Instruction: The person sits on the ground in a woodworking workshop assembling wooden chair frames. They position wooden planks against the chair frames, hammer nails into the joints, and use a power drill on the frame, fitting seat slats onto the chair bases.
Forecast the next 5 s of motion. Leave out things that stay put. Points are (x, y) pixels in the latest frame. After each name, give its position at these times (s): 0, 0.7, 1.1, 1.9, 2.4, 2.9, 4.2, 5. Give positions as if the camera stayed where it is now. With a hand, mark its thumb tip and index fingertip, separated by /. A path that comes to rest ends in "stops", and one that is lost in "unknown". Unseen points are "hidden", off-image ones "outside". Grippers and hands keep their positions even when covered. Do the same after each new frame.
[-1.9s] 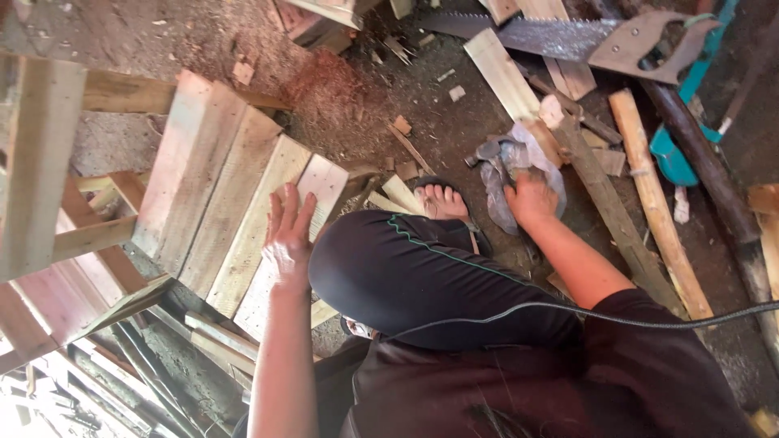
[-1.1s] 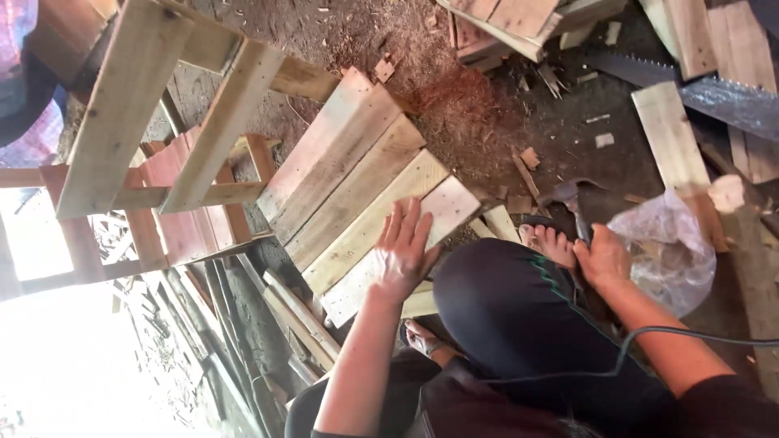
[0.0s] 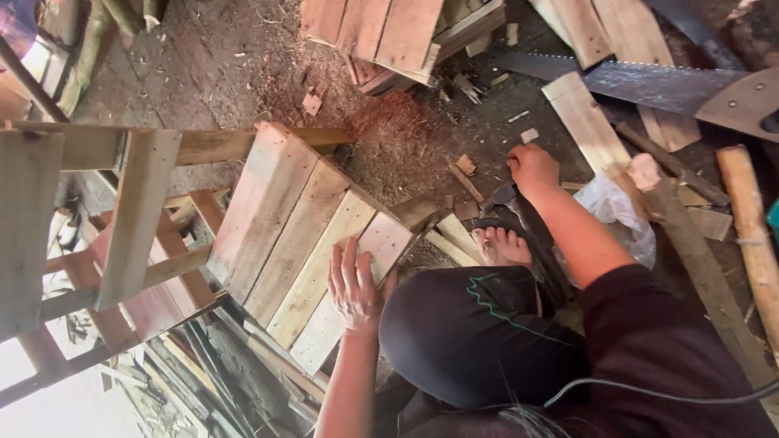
clear plastic bag of nails: (612, 219) (612, 219) (612, 219) (612, 219) (612, 219) (612, 219) (571, 237) (566, 246)
small metal nail: hidden (410, 234) (387, 259) (372, 259) (464, 181) (459, 181) hidden hidden
left hand: (399, 264)/(368, 253) (385, 262)/(360, 247) (384, 267)/(359, 249) (360, 270)/(353, 264) (364, 269)/(365, 262) (364, 268)/(356, 256) (358, 269)/(347, 262) (355, 272)/(344, 265)
right hand: (511, 163)/(513, 158) (428, 231)/(417, 232) (399, 249)/(390, 255) (375, 254)/(373, 258) (469, 192)/(467, 194) (467, 188)/(463, 182) (568, 256)/(569, 243) (549, 267)/(574, 254)

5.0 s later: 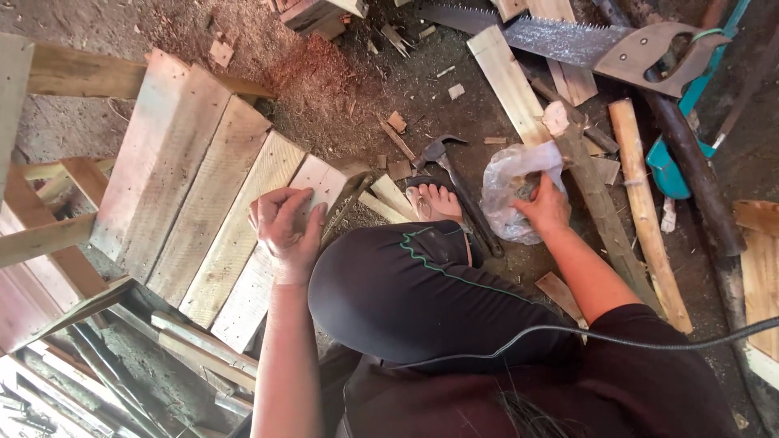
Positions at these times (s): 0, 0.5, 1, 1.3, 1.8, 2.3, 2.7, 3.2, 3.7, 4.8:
clear plastic bag of nails: (521, 191) (518, 187) (519, 182) (522, 181) (513, 176) (522, 175) (555, 166) hidden hidden (475, 257)
slatted wooden seat panel: (213, 200) (213, 200) (213, 200) (213, 200) (213, 200) (213, 200) (213, 200) (213, 200) (213, 200) (227, 206)
left hand: (326, 201)/(313, 193) (324, 199)/(311, 191) (321, 197)/(307, 190) (319, 200)/(305, 192) (314, 196)/(300, 189) (318, 201)/(305, 189) (310, 211)/(302, 201) (291, 213)/(287, 208) (295, 295)/(275, 291) (311, 281)/(310, 280)
right hand: (512, 202)/(534, 187) (515, 198)/(525, 192) (507, 164)/(516, 173) (508, 165)/(515, 169) (511, 174)/(515, 169) (524, 148)/(525, 153) (537, 149)/(560, 145) (533, 141)/(534, 135) (394, 199)/(390, 178) (349, 198)/(354, 190)

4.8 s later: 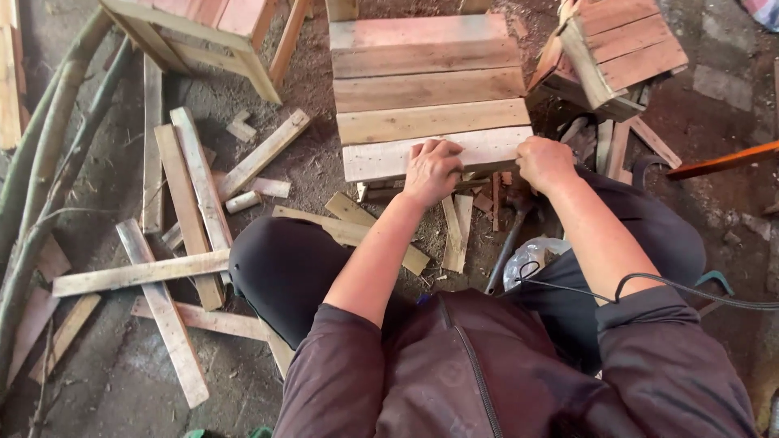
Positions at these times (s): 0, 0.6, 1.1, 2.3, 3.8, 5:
left hand: (456, 173)/(458, 171) (453, 172)/(454, 170) (449, 169)/(451, 166) (471, 164)/(482, 141) (485, 149)/(489, 143) (345, 156)/(343, 151)
right hand: (520, 159)/(521, 158) (517, 154)/(529, 164) (532, 151)/(535, 151) (556, 110)/(555, 117) (500, 149)/(505, 151) (519, 119)/(525, 127)

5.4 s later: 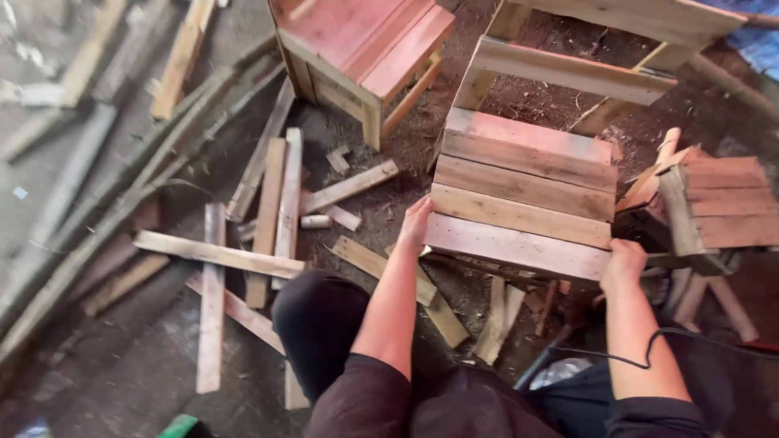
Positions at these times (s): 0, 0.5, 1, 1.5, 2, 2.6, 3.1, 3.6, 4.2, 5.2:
slatted wooden seat panel: (525, 191) (515, 187) (512, 189) (516, 172) (531, 184) (527, 184) (520, 176) (520, 177) (513, 180) (524, 177)
left hand: (429, 202)/(434, 196) (423, 202)/(428, 197) (426, 202)/(426, 196) (582, 32)/outside outside (443, 182)/(434, 165) (442, 174)/(436, 164) (441, 172)/(436, 161) (434, 173)/(431, 164) (442, 167)/(436, 171)
right hand: (614, 244)/(614, 240) (609, 230)/(612, 230) (604, 231)/(604, 233) (616, 212)/(615, 218) (623, 214)/(625, 217) (613, 225)/(613, 226) (613, 220)/(612, 221) (610, 222)/(610, 223) (603, 225)/(602, 228) (616, 229)/(616, 228)

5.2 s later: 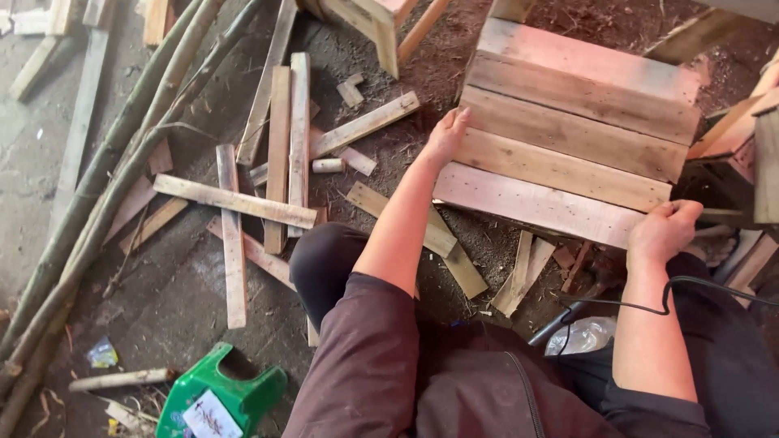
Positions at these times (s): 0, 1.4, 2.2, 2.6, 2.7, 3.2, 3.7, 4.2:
slatted wooden seat panel: (572, 134) (592, 104) (590, 137) outside outside (572, 174) (560, 197) (553, 161)
left hand: (468, 113)/(458, 112) (503, 57)/(505, 42) (622, 60)/(613, 45) outside outside (472, 212)/(486, 197) (507, 249)/(516, 243) (520, 219)/(523, 221)
right hand: (671, 210)/(671, 209) (668, 233)/(669, 229) (602, 239)/(599, 242) (751, 287)/(759, 279) outside outside (663, 239)/(656, 234) (656, 189)/(652, 188)

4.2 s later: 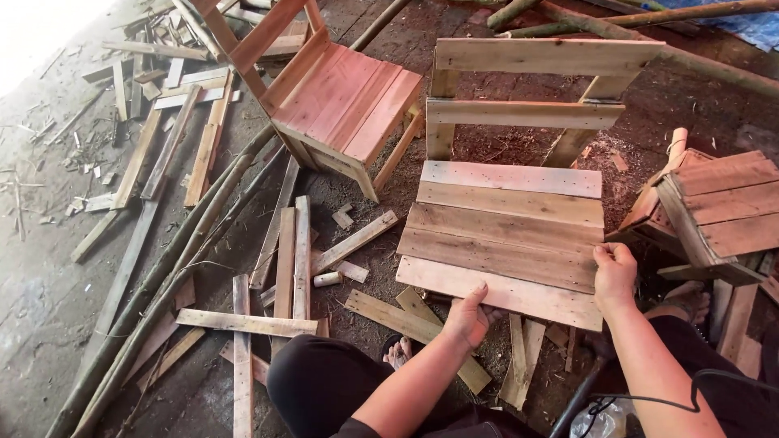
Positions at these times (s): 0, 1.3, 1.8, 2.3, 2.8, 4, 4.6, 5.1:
slatted wooden seat panel: (504, 238) (508, 232) (504, 215) (495, 215) (503, 219) (503, 212) (489, 213) (456, 211)
left hand: (483, 288)/(490, 290) (487, 287)/(495, 312) (403, 242)/(408, 242) (401, 245)/(406, 251) (403, 248)/(410, 253) (407, 246)/(409, 247) (414, 256)/(411, 247) (456, 282)/(451, 268)
right hand: (599, 251)/(597, 250) (589, 244)/(593, 241) (597, 232)/(598, 232) (586, 230)/(590, 228) (587, 231)/(588, 231) (597, 238)/(597, 237) (524, 246)/(520, 248) (445, 255)/(443, 252)

